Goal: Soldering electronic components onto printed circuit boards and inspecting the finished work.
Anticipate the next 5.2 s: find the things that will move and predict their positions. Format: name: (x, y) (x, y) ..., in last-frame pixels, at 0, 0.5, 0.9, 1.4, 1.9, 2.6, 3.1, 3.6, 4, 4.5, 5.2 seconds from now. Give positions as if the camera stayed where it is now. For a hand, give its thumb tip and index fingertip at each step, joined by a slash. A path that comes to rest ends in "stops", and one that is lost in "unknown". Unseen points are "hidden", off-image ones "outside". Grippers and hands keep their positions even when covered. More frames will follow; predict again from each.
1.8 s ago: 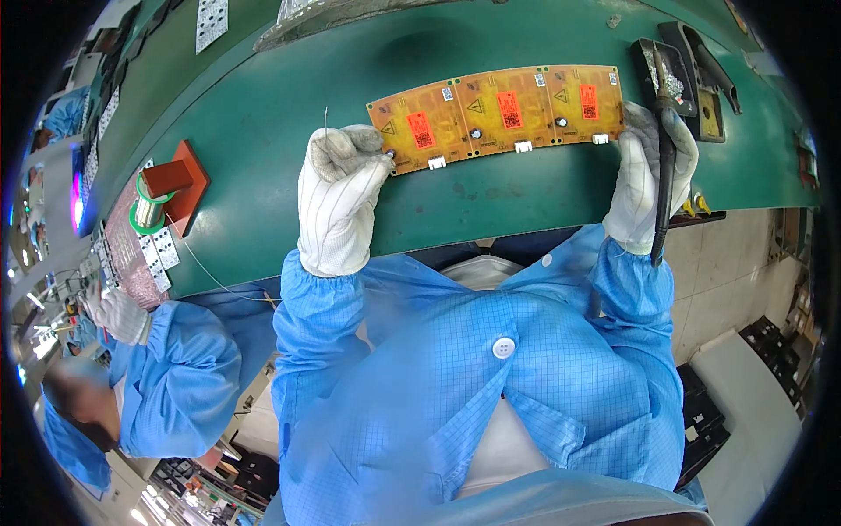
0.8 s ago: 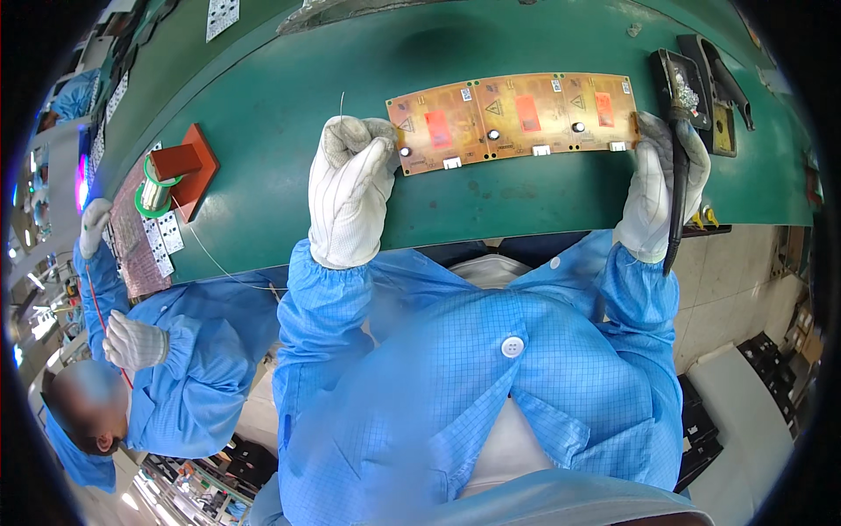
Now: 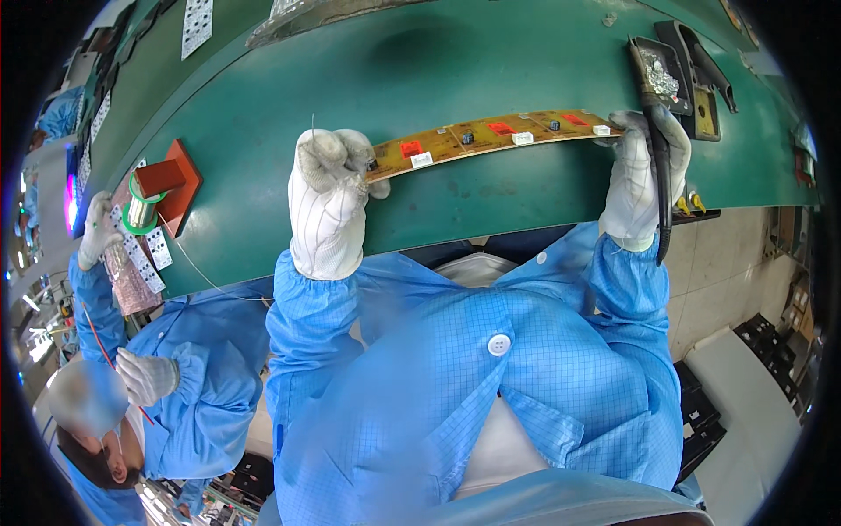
yellow and white circuit board panel: (494, 134) (489, 135) (526, 145) (550, 165) (472, 245) outside outside outside hidden hidden hidden
soldering iron: (657, 135) (649, 128) (676, 146) (693, 168) (648, 160) (654, 156) (645, 160) (647, 164) (646, 166) (713, 191) (742, 59)
solder wire: (313, 126) (312, 131) (343, 134) (233, 321) (228, 358) (353, 142) (308, 133) (300, 114) (314, 113) (321, 122) (335, 137)
foil-covered fume extractor hood: (315, 13) (315, 13) (315, 13) (315, 13) (315, 13) (315, 13) (315, 13) (315, 13) (315, 13) (315, 13) outside
left hand: (360, 177)/(337, 153) (366, 190)/(330, 164) (405, 202)/(361, 174) (436, 203)/(397, 182) (382, 232)/(360, 222) (229, 4)/(220, 9) (211, 2)/(203, 11) outside outside outside outside
right hand: (632, 133)/(656, 111) (628, 125)/(647, 102) (655, 142)/(673, 122) (670, 169)/(691, 151) (636, 158)/(637, 132) (648, 149)/(653, 131) (632, 148)/(646, 135) (633, 151)/(642, 133) (636, 150)/(647, 131) (706, 174)/(717, 167) unknown

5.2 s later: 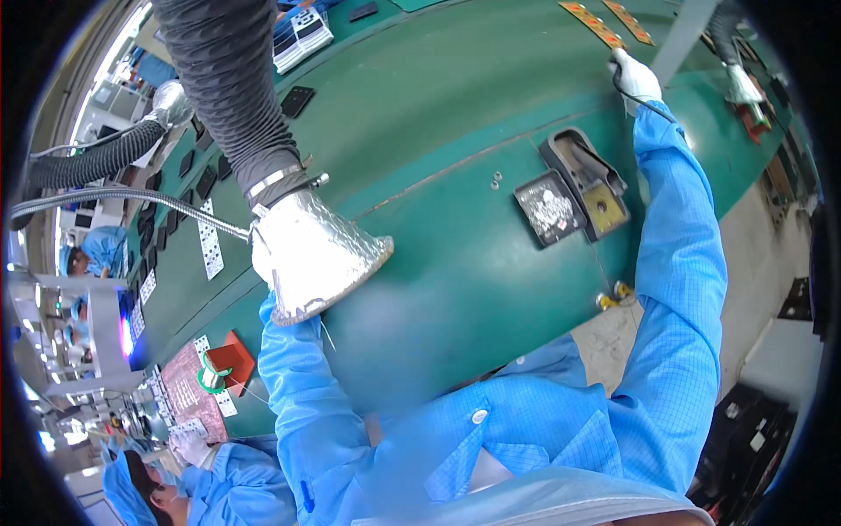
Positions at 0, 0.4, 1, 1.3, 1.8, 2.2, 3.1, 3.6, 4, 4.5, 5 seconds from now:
yellow and white circuit board panel: (591, 24) (588, 23) (584, 24) (586, 25) (584, 33) (554, 253) (415, 297) (392, 321) stops
soldering iron: (619, 82) (615, 60) (611, 56) (616, 55) (630, 42) (643, 270) (550, 275) (540, 263) (519, 264) (518, 262) (523, 255)
solder wire: (327, 334) hidden hidden hidden (396, 397) (331, 332) (280, 435) (281, 419) (268, 404) (266, 392) (277, 389)
foil-covered fume extractor hood: (315, 256) (318, 270) (318, 292) (318, 299) (324, 273) (315, 231) (337, 261) stops
left hand: (278, 241)/(283, 228) (315, 286)/(293, 268) (263, 261)/(258, 256) (263, 264)/(259, 259) (262, 242)/(261, 234) (261, 224)/(254, 221) (396, 344)/(372, 338) (391, 340)/(379, 336) (405, 328)/(393, 327) (412, 337)/(405, 324) (400, 335)/(389, 326)
right hand: (613, 64)/(615, 60) (609, 44)/(615, 37) (606, 44)/(617, 36) (609, 42)/(623, 35) (615, 28)/(615, 17) (626, 255)/(634, 239) (546, 275)/(550, 258) (534, 272)/(541, 253) (515, 270)/(520, 255) (517, 268)/(522, 254) (524, 262)/(527, 248)

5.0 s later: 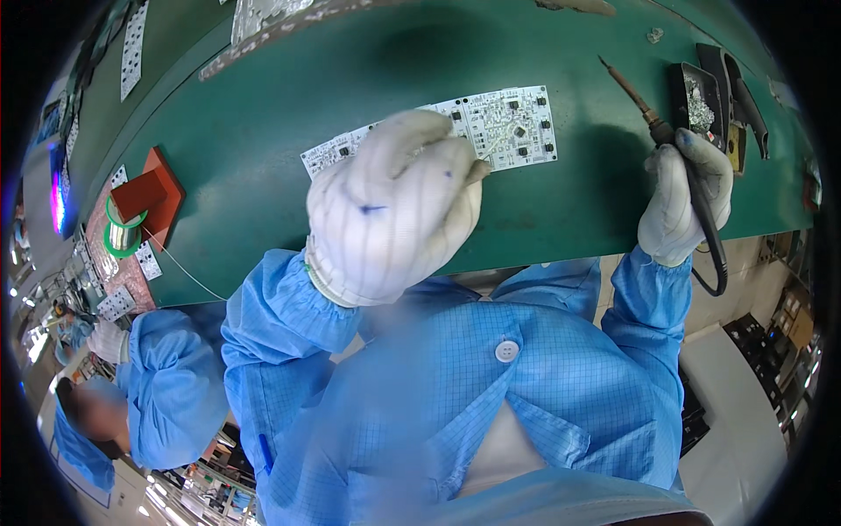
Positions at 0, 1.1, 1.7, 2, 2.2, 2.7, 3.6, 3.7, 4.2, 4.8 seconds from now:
yellow and white circuit board panel: (436, 134) (436, 134) (436, 134) (401, 165) (443, 150) (481, 135) (484, 138) (502, 140) (511, 139) (502, 135)
soldering iron: (670, 142) (711, 150) (704, 151) (692, 160) (685, 159) (677, 159) (676, 157) (676, 156) (679, 155) (647, 146)
solder wire: (191, 276) (386, 250) (327, 276) (311, 166) (195, 329) (193, 310) (187, 303) (188, 304) (194, 307) (366, 114)
foil-covered fume extractor hood: (289, 21) hidden (281, 41) (296, 29) (306, 21) (331, 3) stops
left hand: (455, 173)/(453, 152) outside (307, 62)/(159, 82) (351, 233)/(289, 219) (386, 215)/(341, 187) (422, 180)/(407, 171) (344, 165)/(345, 158) (357, 170)/(357, 165) (354, 171)/(355, 166) (381, 163)/(353, 164)
right hand: (668, 152)/(679, 137) (714, 154)/(718, 145) (704, 156)/(711, 149) (692, 167)/(700, 157) (690, 167)/(698, 157) (676, 167)/(694, 159) (678, 170)/(689, 158) (679, 171)/(690, 160) (682, 169)/(692, 158) (622, 133)/(630, 109)

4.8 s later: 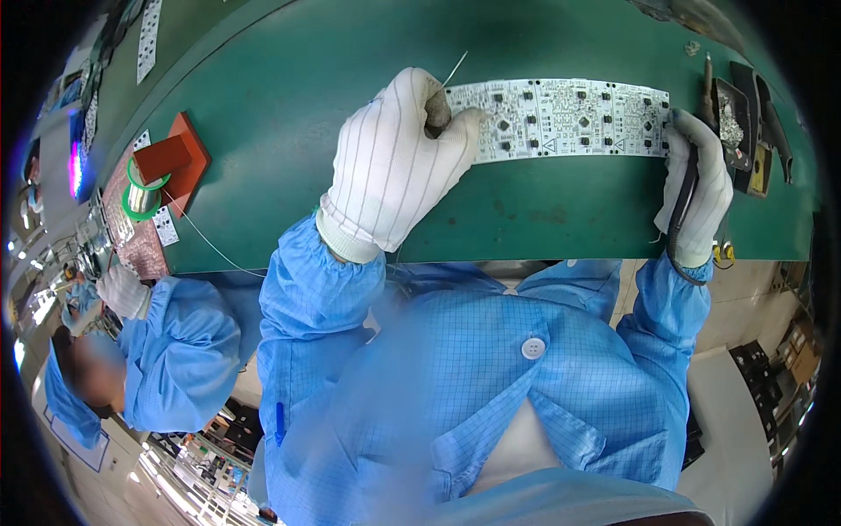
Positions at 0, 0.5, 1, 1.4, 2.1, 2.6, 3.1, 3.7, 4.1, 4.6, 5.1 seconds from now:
yellow and white circuit board panel: (565, 118) (572, 96) (553, 96) (556, 93) (567, 91) (564, 90) (536, 116) (508, 86) (501, 105) outside outside
soldering iron: (700, 147) (722, 146) (710, 137) (712, 135) (730, 134) (728, 132) (691, 143) (641, 99) (680, 115) (712, 128) (711, 128)
solder wire: (453, 71) (389, 61) (356, 64) (360, 60) (427, 109) (426, 109) (373, 48) hidden hidden hidden outside
left hand: (462, 122)/(433, 117) (437, 110)/(390, 104) (421, 110)/(370, 103) (422, 110)/(374, 98) (414, 112)/(406, 123) (414, 107)/(405, 124) (404, 74)/(404, 80) (353, 82)/(362, 50) (377, 118)/(377, 109) outside outside
right hand: (680, 132)/(689, 111) (690, 138)/(717, 115) (676, 129)/(702, 103) (679, 132)/(705, 106) (698, 145)/(730, 123) (694, 144)/(727, 125) (658, 131)/(673, 105) (633, 98)/(639, 83) (667, 101)/(674, 90) (704, 114)/(709, 106) (702, 119)/(709, 114)

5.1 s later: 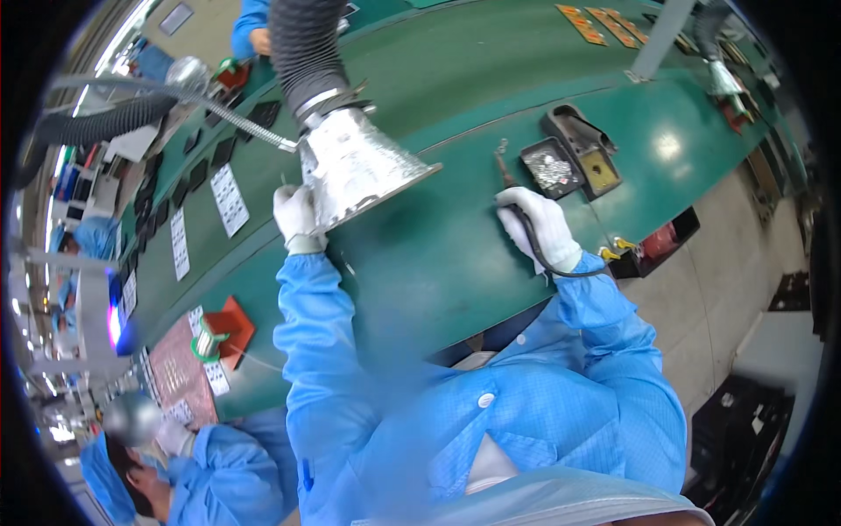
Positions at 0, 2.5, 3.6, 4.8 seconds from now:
yellow and white circuit board panel: (307, 160) (274, 162) (237, 214) (237, 214)
yellow and white circuit board panel: (581, 24) (593, 55) (426, 261) (422, 263)
soldering iron: (519, 213) hidden (540, 211) (525, 236)
solder wire: (282, 181) (272, 365) (274, 382) (304, 346)
left hand: (307, 189)/(302, 190) (314, 181)/(305, 185) (382, 304)/(359, 300) (426, 294)/(423, 286)
right hand: (507, 213)/(506, 203) (649, 73)/(645, 53) (536, 215)/(537, 198) (536, 234)/(528, 223)

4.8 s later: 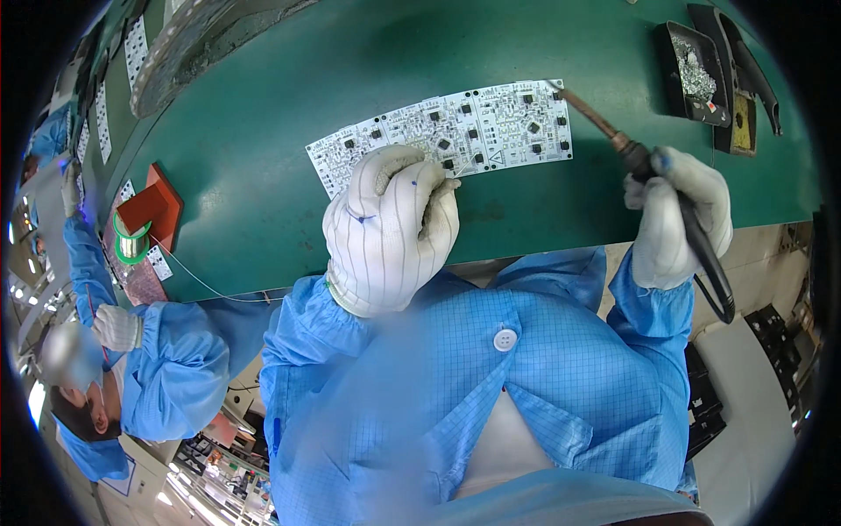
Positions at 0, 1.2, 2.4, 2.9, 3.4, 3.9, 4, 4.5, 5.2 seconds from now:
yellow and white circuit board panel: (442, 134) (402, 137) (443, 134) (410, 125) (410, 125) (410, 125) (410, 125) (410, 125) (353, 105)
soldering iron: (644, 164) (678, 147) (593, 135) (543, 130) (424, 171) (422, 163) (441, 146) (667, 92) (596, 78)
solder wire: (217, 289) (398, 199) (355, 190) (333, 186) (343, 150) (331, 154) (320, 158) (291, 166) (206, 141)
left hand: (435, 182)/(434, 173) (374, 219)/(365, 217) (337, 196)/(326, 198) (321, 190)/(310, 191) (335, 159)/(319, 152) (320, 166)/(303, 161) (310, 171)/(295, 166) (286, 180)/(273, 182) (242, 165)/(234, 170)
right hand: (659, 172)/(660, 151) (683, 165)/(696, 158) (599, 152)/(615, 135) (553, 153)/(564, 132) (427, 180)/(425, 169) (429, 173)/(426, 158) (455, 158)/(453, 143) (672, 111)/(692, 96) (567, 73)/(584, 43)

